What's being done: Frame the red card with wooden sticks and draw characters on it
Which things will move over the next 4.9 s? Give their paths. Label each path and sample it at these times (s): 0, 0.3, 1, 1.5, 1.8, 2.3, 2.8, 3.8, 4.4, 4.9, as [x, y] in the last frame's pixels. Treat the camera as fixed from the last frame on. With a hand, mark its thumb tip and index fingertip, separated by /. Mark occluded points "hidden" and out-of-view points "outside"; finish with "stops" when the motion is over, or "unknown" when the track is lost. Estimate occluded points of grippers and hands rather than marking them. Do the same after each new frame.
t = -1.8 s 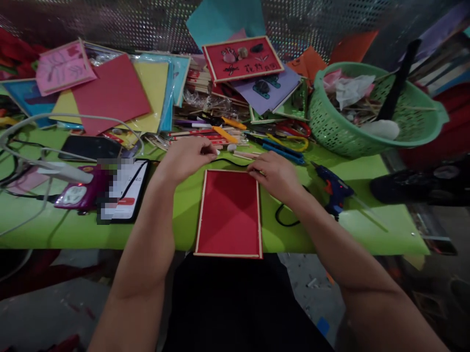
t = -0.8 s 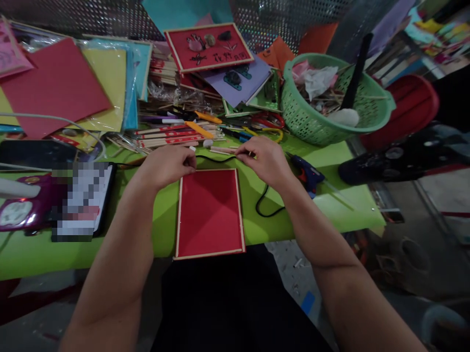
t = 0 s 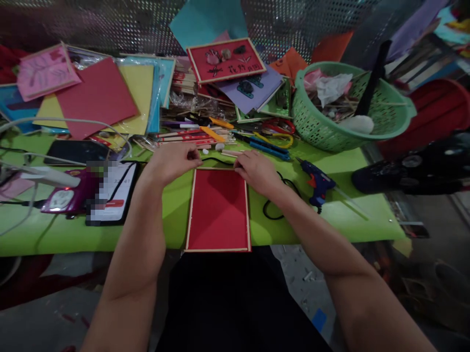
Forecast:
red card with stick border: [218, 209] [218, 209] [210, 224] [216, 215] [216, 213] [217, 200] [209, 202] [204, 202] stops
blue hot glue gun: [317, 180] [317, 180] [317, 180] [319, 179] [317, 178] [335, 175] [373, 191] [270, 230] stops
thin wooden stick: [218, 167] [243, 146] [251, 147] stops
left hand: [200, 163]/[196, 163] [198, 177]/[186, 182] [199, 183]/[197, 186] [222, 178]/[224, 178] [222, 235]/[220, 219] [198, 227]/[217, 225] [180, 226]/[195, 225] [197, 223]/[201, 204] stops
right hand: [238, 167]/[235, 169] [259, 150]/[254, 154] [329, 186]/[325, 184] [319, 185]/[321, 193] [314, 186]/[322, 191] [341, 188]/[345, 184] [367, 210]/[359, 198] [271, 245]/[271, 233] stops

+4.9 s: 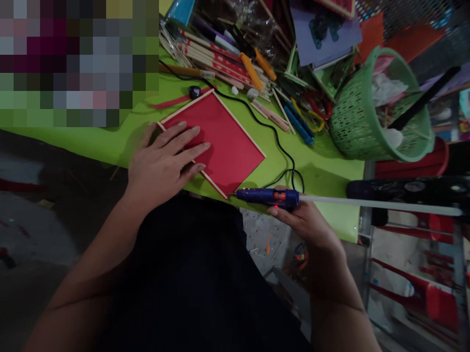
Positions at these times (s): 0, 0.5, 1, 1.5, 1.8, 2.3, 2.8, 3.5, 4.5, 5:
blue hot glue gun: [271, 198] [270, 196] [273, 194] [272, 194] [274, 194] [277, 191] [278, 191] [278, 187] [281, 185] [281, 184]
right hand: [267, 209]/[269, 203] [267, 207]/[269, 202] [268, 205]/[270, 200] [268, 204]/[271, 200] [269, 203]/[272, 198] [271, 201]/[275, 197] [272, 199]/[276, 198] [272, 196]/[278, 197] [275, 193]/[281, 196] [274, 192]/[284, 196]

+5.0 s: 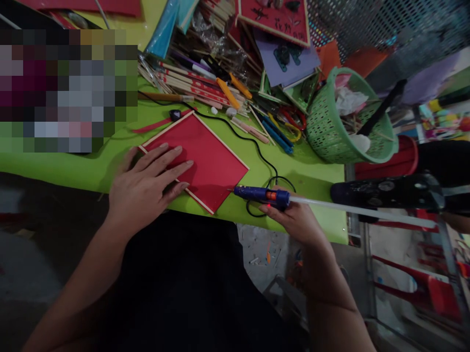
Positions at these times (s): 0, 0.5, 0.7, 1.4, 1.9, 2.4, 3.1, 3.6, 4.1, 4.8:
blue hot glue gun: [264, 196] [269, 192] [268, 192] [267, 191] [267, 191] [269, 186] [276, 182] [271, 184] [272, 182] [275, 180]
right hand: [259, 204]/[269, 206] [262, 202]/[269, 202] [263, 203]/[270, 202] [261, 199]/[269, 200] [262, 199]/[271, 200] [264, 194]/[272, 195] [270, 191]/[275, 188] [265, 193]/[273, 191] [266, 190]/[275, 191] [270, 188]/[279, 189]

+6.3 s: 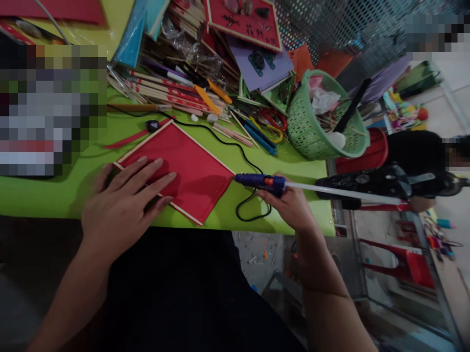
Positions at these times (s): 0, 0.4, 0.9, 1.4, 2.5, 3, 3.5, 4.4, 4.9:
blue hot glue gun: [263, 182] [262, 182] [260, 183] [262, 181] [258, 182] [256, 188] [250, 203] [243, 213] [296, 170]
right hand: [257, 190]/[269, 192] [256, 191]/[269, 193] [255, 192]/[266, 194] [256, 189]/[271, 192] [254, 191]/[267, 193] [251, 197]/[265, 198] [243, 213]/[257, 212] [237, 224]/[250, 221] [293, 180]/[285, 183]

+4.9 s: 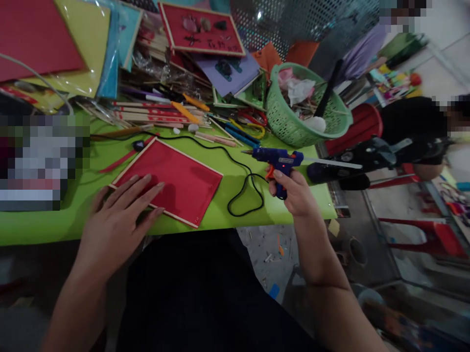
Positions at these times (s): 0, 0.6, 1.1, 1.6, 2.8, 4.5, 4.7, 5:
red card with stick border: [170, 182] [182, 191] [171, 211] [160, 215] [189, 198] stops
thin wooden stick: [226, 133] [226, 133] [226, 133] [226, 133] [228, 128] [178, 156] stops
left hand: [155, 208]/[164, 181] [180, 160]/[185, 159] [148, 173]/[152, 178] [124, 184]/[129, 183] [156, 189]/[161, 187] [151, 151]/[152, 154] [155, 152]/[156, 155] [157, 158]/[170, 160]
right hand: [274, 171]/[271, 175] [289, 167]/[289, 183] [285, 162]/[289, 173] [237, 185]/[235, 188] [244, 138]/[242, 140] [200, 155]/[199, 162] stops

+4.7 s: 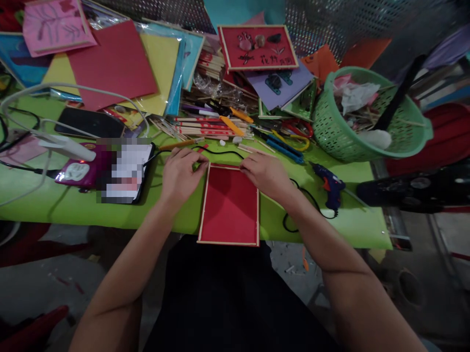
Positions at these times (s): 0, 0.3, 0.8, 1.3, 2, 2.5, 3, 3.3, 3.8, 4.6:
thin wooden stick: [225, 167] [227, 167] [229, 167] [236, 168] [235, 166] [236, 166] [233, 168] [229, 167] [226, 166] [214, 165]
left hand: [205, 162]/[205, 164] [206, 167]/[215, 168] [205, 167]/[215, 168] [207, 168]/[214, 167] [206, 168]/[215, 166] [207, 169]/[215, 168] [205, 168]/[214, 165] [207, 169]/[218, 168] [205, 169]/[216, 168] [193, 164]/[205, 163]
right hand: [244, 166]/[241, 172] [243, 166]/[239, 171] [247, 167]/[241, 171] [266, 170]/[260, 170] [261, 183]/[255, 173] [259, 184]/[255, 173] [256, 181]/[252, 168] [241, 182]/[235, 170] [237, 185]/[233, 170] [223, 182]/[217, 170]

